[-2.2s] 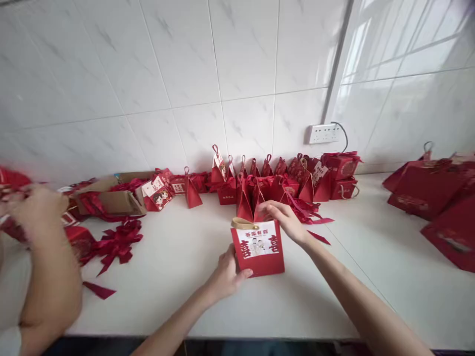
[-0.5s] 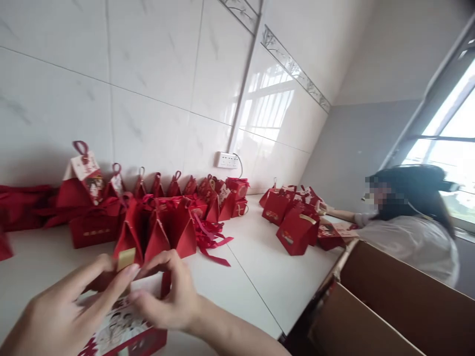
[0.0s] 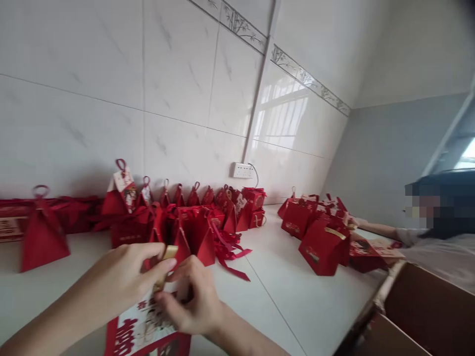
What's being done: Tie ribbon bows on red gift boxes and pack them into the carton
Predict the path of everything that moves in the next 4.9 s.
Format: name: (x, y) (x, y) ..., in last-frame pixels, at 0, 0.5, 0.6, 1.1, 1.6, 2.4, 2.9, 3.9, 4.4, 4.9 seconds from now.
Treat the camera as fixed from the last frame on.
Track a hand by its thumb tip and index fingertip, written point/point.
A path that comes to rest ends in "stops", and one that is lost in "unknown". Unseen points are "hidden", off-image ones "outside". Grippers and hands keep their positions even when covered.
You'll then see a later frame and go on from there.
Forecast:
red gift box with wedding couple picture and gold loop: (148, 321) outside outside (148, 333) (156, 345) outside (154, 354) (192, 239) (188, 245) (225, 228)
right hand: (154, 303)/(169, 286) (137, 276)/(135, 275) (144, 279)/(144, 276) (161, 270)/(155, 277) (161, 292)/(168, 292) (177, 277)/(178, 289) (176, 263)/(175, 280) (226, 199)/(227, 206) (224, 200)/(223, 211) (253, 185)/(246, 196)

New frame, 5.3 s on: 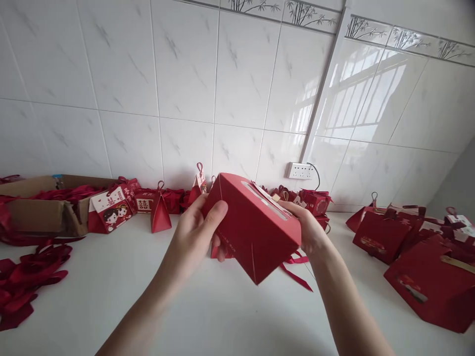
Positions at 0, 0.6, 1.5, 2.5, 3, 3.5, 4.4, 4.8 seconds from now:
red gift box with wedding couple picture and gold loop: (254, 225) (251, 274) (254, 289) (244, 275) (296, 232) outside hidden outside
left hand: (229, 201)/(227, 205) (246, 221)/(246, 221) (248, 226)/(247, 234) (241, 218)/(237, 203) (258, 263)/(247, 200) (314, 305)/(302, 305) unknown
right hand: (275, 204)/(275, 210) (256, 225)/(258, 238) (258, 228)/(261, 241) (260, 235)/(260, 238) (358, 239)/(350, 237) outside unknown

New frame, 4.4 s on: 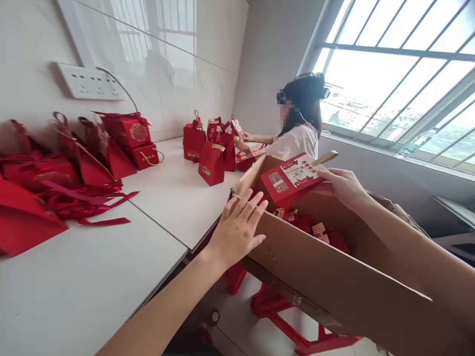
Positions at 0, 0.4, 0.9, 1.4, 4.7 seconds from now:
red gift box with wedding couple picture and gold loop: (292, 179) (273, 190) (278, 203) (291, 208) hidden
left hand: (261, 232)/(266, 206) (254, 215)/(260, 210) stops
right hand: (316, 173)/(312, 175) (292, 191)/(289, 187) (280, 202)/(280, 203) (298, 199)/(299, 199) unknown

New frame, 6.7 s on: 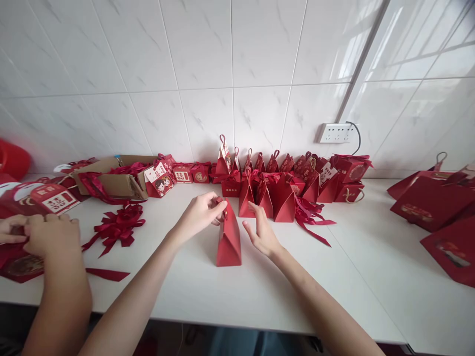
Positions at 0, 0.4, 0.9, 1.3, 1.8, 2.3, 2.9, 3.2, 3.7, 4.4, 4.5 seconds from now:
plain red gift box with window and dark red loop: (229, 237) (229, 244) (234, 247) (236, 249) (235, 250) (236, 249) (236, 250) stops
left hand: (228, 203)/(222, 213) (228, 213)/(223, 219) (230, 219)/(241, 217) (231, 223)/(243, 216) (231, 224)/(244, 216) (230, 226)/(244, 217) (231, 226)/(240, 215) (231, 227)/(239, 217) (232, 227)/(228, 206) (232, 227)/(229, 217) (232, 227)/(229, 219)
right hand: (244, 224)/(245, 204) (238, 232)/(235, 222) (243, 230)/(244, 222) (243, 229)/(241, 226) (243, 226)/(244, 226) (241, 225)/(240, 228) stops

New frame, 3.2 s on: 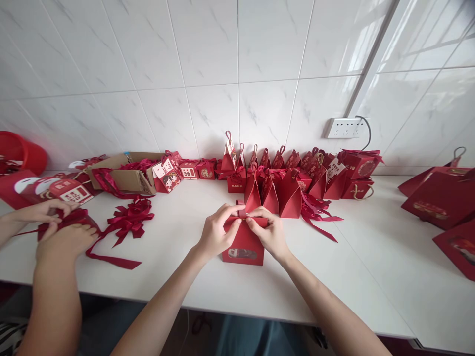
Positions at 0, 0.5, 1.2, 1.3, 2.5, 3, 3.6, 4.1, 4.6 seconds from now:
plain red gift box with window and dark red loop: (243, 241) (245, 243) (244, 243) (244, 243) (242, 244) (245, 170) (248, 165) (249, 166) (271, 164)
left hand: (237, 219)/(245, 209) (239, 219)/(235, 199) (238, 219)/(235, 210) (238, 219)/(235, 211) unknown
right hand: (248, 218)/(246, 219) (249, 221)/(247, 217) (247, 219)/(246, 220) (247, 220)/(246, 220) (247, 222)/(246, 220) (269, 165)/(265, 164) (271, 161)/(267, 164) (273, 157)/(263, 164) (298, 158)/(289, 183)

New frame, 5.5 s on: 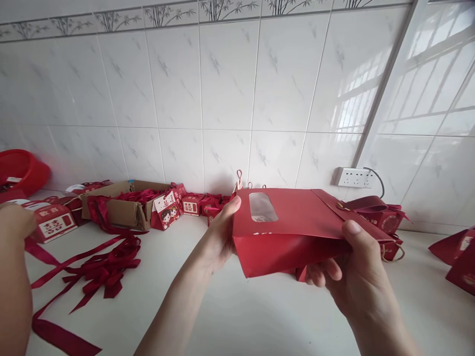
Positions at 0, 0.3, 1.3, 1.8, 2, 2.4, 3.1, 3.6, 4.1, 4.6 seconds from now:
plain red gift box with window and dark red loop: (304, 229) (306, 226) (290, 214) (293, 196) (318, 197) (315, 203) (276, 272) (275, 279) stops
left hand: (240, 196)/(260, 206) (241, 197)/(259, 199) (232, 195)/(251, 197) (242, 212)/(255, 201) (264, 239)/(267, 215) (217, 225)/(249, 205) (231, 201)/(233, 207) (231, 200)/(233, 204) (227, 199)/(231, 205) (226, 197)/(229, 205)
right hand: (343, 219)/(331, 262) (344, 226)/(331, 265) (326, 227)/(313, 232) (307, 232)/(293, 228) (327, 231)/(301, 230) (331, 255)/(299, 217) (305, 277)/(286, 254) (303, 294)/(289, 260) (308, 300)/(292, 261) (311, 297)/(296, 255)

